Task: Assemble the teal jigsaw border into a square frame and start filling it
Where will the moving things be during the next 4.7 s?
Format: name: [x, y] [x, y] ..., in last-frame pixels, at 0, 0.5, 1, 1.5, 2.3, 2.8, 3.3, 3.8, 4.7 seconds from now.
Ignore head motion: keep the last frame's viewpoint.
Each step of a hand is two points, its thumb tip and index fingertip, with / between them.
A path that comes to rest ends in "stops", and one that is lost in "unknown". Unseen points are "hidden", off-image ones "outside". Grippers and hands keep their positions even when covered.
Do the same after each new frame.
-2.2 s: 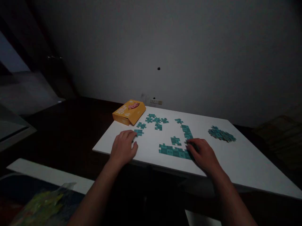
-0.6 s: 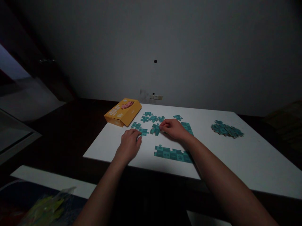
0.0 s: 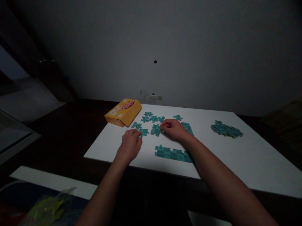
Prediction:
teal jigsaw edge piece: [156, 130] [157, 127] [148, 143] [152, 148] [150, 151] stops
left hand: [139, 137]/[142, 135] [155, 134]/[152, 122] [144, 141]/[143, 135] [146, 146]/[148, 141] [134, 140]/[140, 137] [134, 140]/[137, 135] [133, 140]/[139, 134] [136, 139]/[136, 127] [135, 140]/[138, 133]
right hand: [160, 129]/[161, 129] [160, 126]/[161, 121] [157, 127]/[158, 128] [157, 128]/[158, 130] [161, 123]/[161, 125] [184, 117]/[181, 114] [189, 118]/[188, 118] [184, 116]/[183, 112] [185, 118]/[183, 115]

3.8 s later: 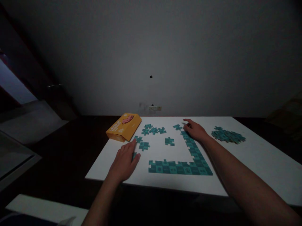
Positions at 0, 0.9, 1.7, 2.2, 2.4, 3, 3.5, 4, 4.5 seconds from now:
teal jigsaw corner piece: [134, 155] hidden [131, 156] [131, 157] [132, 158] [135, 158] [137, 160] [142, 164] [144, 166]
left hand: [138, 153]/[137, 141] [137, 155]/[140, 147] [133, 155]/[134, 150] [133, 156]/[131, 150] [133, 159]/[134, 152] [128, 159]/[134, 146] [133, 164]/[134, 156] [138, 169]/[140, 160] [141, 171]/[143, 160]
right hand: [184, 126]/[183, 121] [185, 127]/[183, 124] [186, 128]/[184, 127] [185, 132]/[186, 131] stops

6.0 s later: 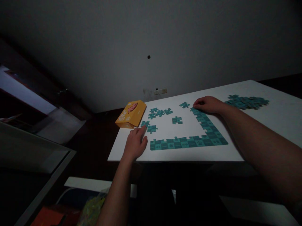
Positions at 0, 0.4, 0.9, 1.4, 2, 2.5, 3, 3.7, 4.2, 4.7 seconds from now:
teal jigsaw edge piece: [152, 129] [151, 130] [151, 131] [144, 136] [136, 135] [135, 137] stops
teal jigsaw edge piece: [145, 124] [145, 124] [145, 124] [145, 124] [145, 124] [146, 124] [149, 131] [156, 133] [159, 130] hidden
left hand: [145, 137]/[147, 127] [146, 137]/[148, 132] [146, 137]/[148, 133] [147, 137]/[146, 134] [138, 136]/[138, 134] [143, 127]/[146, 123] [149, 133]/[148, 129] [158, 136]/[157, 135] [159, 128]/[159, 128] unknown

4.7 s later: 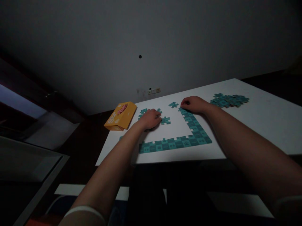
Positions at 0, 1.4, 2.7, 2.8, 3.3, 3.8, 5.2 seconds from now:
teal jigsaw edge piece: [166, 121] [145, 137] stops

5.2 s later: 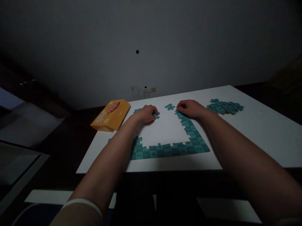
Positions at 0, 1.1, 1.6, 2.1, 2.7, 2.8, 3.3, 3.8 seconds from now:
teal jigsaw edge piece: [156, 116] [154, 120] [154, 121] [154, 123] [154, 127] [155, 127] [153, 122] [138, 132]
left hand: [154, 119]/[157, 115] [151, 118]/[157, 116] [151, 118]/[157, 115] [155, 116]/[158, 108] [157, 120]/[158, 113] [158, 121]/[158, 114] [153, 118]/[154, 115] [140, 133]/[140, 130]
right hand: [178, 109]/[177, 110] [173, 111]/[169, 108] [171, 109]/[168, 108] [158, 121]/[161, 123] [156, 126]/[163, 128] [156, 126]/[164, 129] [156, 120]/[163, 125] [161, 119]/[163, 121]

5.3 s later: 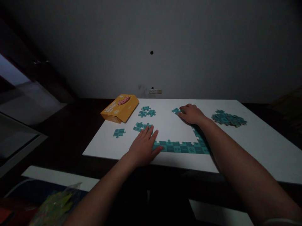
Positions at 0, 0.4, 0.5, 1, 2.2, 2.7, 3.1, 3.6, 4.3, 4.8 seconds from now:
teal jigsaw edge piece: [139, 127] [139, 127] [139, 127] [143, 117] [149, 119] [148, 121] stops
teal jigsaw piece: [176, 111] [173, 112] [172, 113] [171, 116] [167, 119] [167, 120] [167, 120] [167, 120] [167, 118] [164, 114]
left hand: [161, 147]/[157, 132] [138, 129]/[139, 117] [137, 126]/[140, 114] [142, 123]/[146, 113] [150, 120]/[151, 113] [150, 119]/[150, 117] [149, 119]/[151, 118] [149, 121]/[151, 119] [147, 122]/[151, 119] [146, 118]/[150, 118]
right hand: [178, 113]/[179, 108] [174, 115]/[171, 114] [174, 116]/[170, 114] [174, 120]/[168, 111] [167, 118]/[165, 118] [167, 117]/[165, 118] [167, 117]/[165, 118] [167, 118]/[165, 118] [168, 116]/[165, 115] [168, 113]/[166, 111]

